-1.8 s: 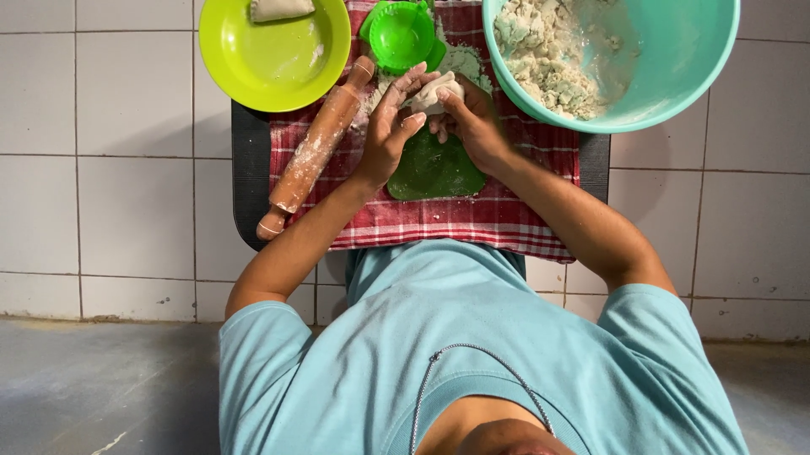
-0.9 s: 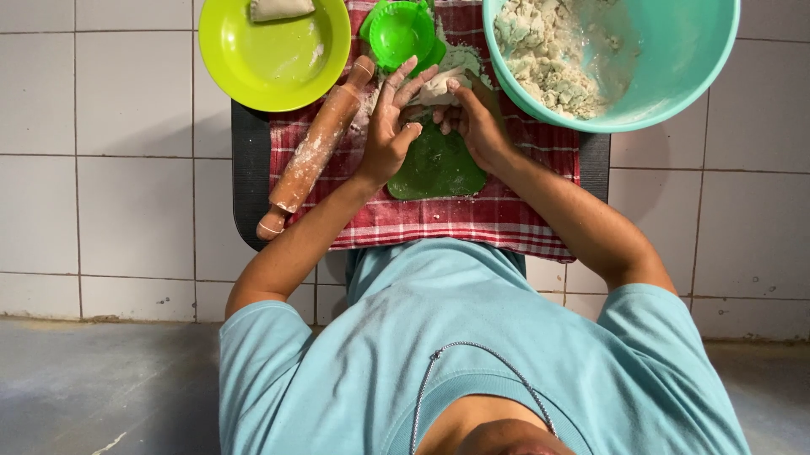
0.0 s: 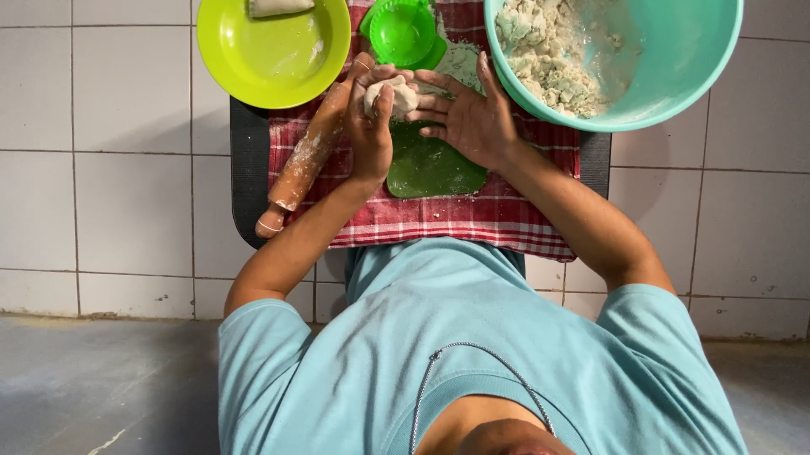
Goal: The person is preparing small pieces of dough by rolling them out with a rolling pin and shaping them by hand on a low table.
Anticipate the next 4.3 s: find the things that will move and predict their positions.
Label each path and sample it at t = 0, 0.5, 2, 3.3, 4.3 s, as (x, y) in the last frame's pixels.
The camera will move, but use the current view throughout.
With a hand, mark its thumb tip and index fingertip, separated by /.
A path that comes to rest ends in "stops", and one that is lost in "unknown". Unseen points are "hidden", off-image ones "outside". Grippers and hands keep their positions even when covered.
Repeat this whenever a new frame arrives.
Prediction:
small piece of white dough: (390, 97) (379, 101) (387, 114) (442, 122) (455, 116)
left hand: (390, 91)/(392, 71) (401, 98)/(375, 73) (387, 93)/(403, 135) (432, 96)/(425, 51) (454, 92)/(466, 71)
right hand: (485, 60)/(419, 75) (469, 71)/(416, 79) (436, 105)/(419, 92) (434, 113)/(412, 98) (457, 81)/(442, 108)

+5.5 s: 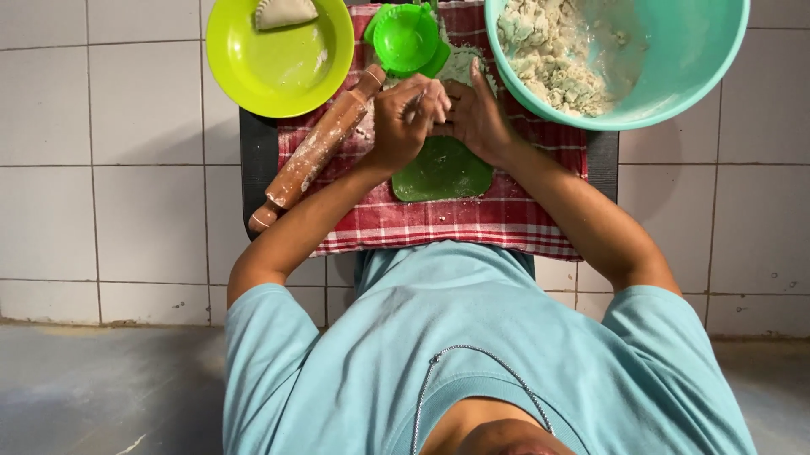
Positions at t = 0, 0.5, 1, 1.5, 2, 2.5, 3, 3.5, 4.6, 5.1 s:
small piece of white dough: (424, 104) (419, 115) (442, 115) (454, 127) (454, 128) (446, 117) (444, 116) (437, 107) stops
left hand: (437, 88)/(446, 105) (432, 114)/(423, 130) (456, 125)/(452, 79) (447, 127)/(450, 75) (446, 129)/(448, 77) (469, 142)/(458, 81) (470, 133)/(456, 90) (456, 108)/(452, 84) (448, 115)/(442, 77) (442, 111)/(448, 77)
right hand: (478, 68)/(426, 93) (458, 82)/(416, 89) (450, 95)/(429, 105) (450, 100)/(441, 108) (454, 97)/(445, 127) (468, 84)/(427, 91) (472, 74)/(428, 83) (476, 69)/(433, 86) (450, 88)/(423, 86) (444, 95)/(420, 100)

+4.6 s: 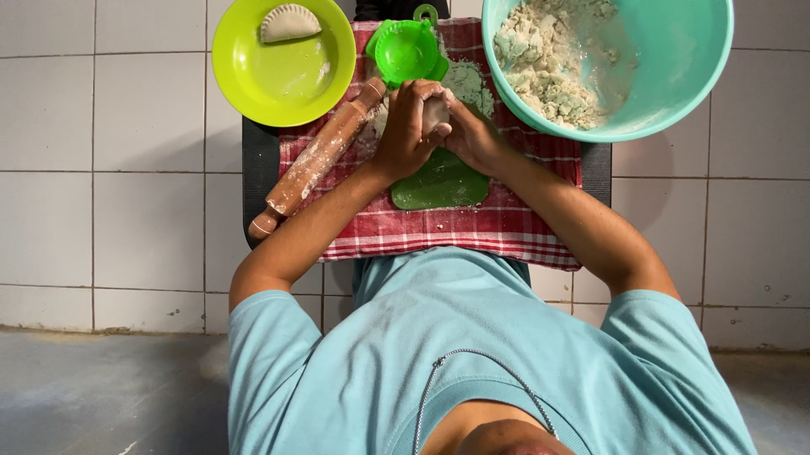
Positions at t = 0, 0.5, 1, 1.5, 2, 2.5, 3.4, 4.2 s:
left hand: (448, 125)/(442, 89) (442, 122)/(448, 89) (447, 126)/(449, 90) (465, 137)/(446, 85) (430, 121)/(440, 88) (434, 117)/(445, 96) (445, 120)/(445, 93) (436, 117)/(448, 92)
right hand: (449, 100)/(424, 98) (444, 107)/(420, 111) (447, 105)/(425, 106) (442, 128)/(435, 100) (456, 99)/(429, 99) (454, 94)/(423, 106) (459, 88)/(429, 112) (431, 119)/(420, 126)

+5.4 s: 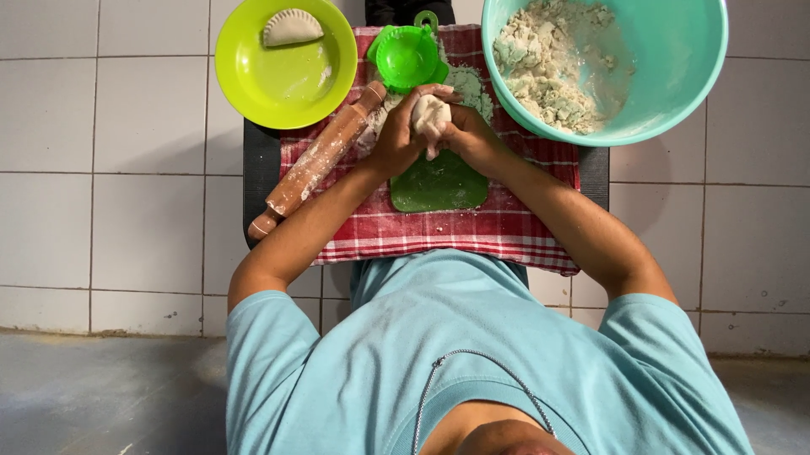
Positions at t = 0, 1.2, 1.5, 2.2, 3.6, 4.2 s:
left hand: (442, 128)/(445, 90) (440, 111)/(443, 76) (427, 98)/(440, 79) (425, 111)/(435, 59) (425, 100)/(433, 98) (418, 99)/(437, 87)
right hand: (436, 127)/(424, 127) (430, 125)/(418, 121) (437, 124)/(419, 122) (439, 111)/(427, 125) (434, 123)/(417, 134) (436, 116)/(416, 127)

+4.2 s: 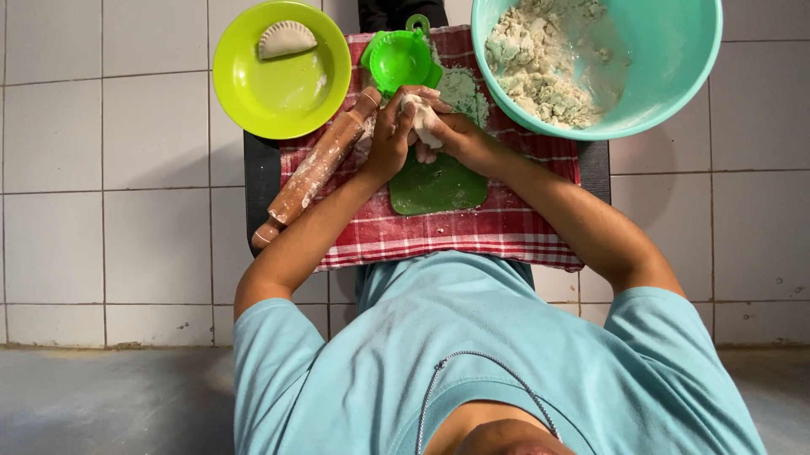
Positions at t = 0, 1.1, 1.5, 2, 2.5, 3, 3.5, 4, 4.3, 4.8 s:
left hand: (411, 107)/(430, 95) (447, 132)/(444, 84) (447, 142)/(436, 77) (445, 126)/(448, 100) (432, 120)/(446, 108) (424, 108)/(438, 104) (414, 110)/(429, 100) (405, 102)/(426, 96) (399, 102)/(421, 97) (412, 106)/(426, 96)
right hand: (430, 123)/(411, 134) (451, 109)/(427, 108) (434, 121)/(422, 116) (430, 127)/(429, 137) (427, 135)/(426, 144) (426, 147)/(418, 142) (426, 144)/(416, 131) (425, 144)/(415, 136) (422, 141)/(416, 145) (430, 143)/(424, 147)

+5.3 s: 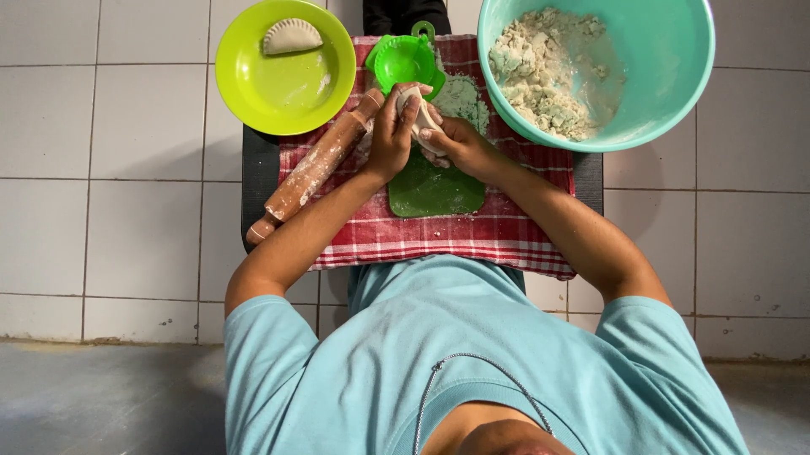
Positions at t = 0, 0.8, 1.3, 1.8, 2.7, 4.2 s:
left hand: (416, 99)/(431, 91) (420, 101)/(433, 95) (413, 98)/(430, 91) (393, 80)/(412, 78) (443, 111)/(446, 84) (429, 112)/(440, 113)
right hand: (426, 136)/(425, 146) (425, 142)/(418, 132) (426, 155)/(412, 142) (422, 145)/(414, 147) (456, 95)/(423, 104) (426, 146)/(421, 147)

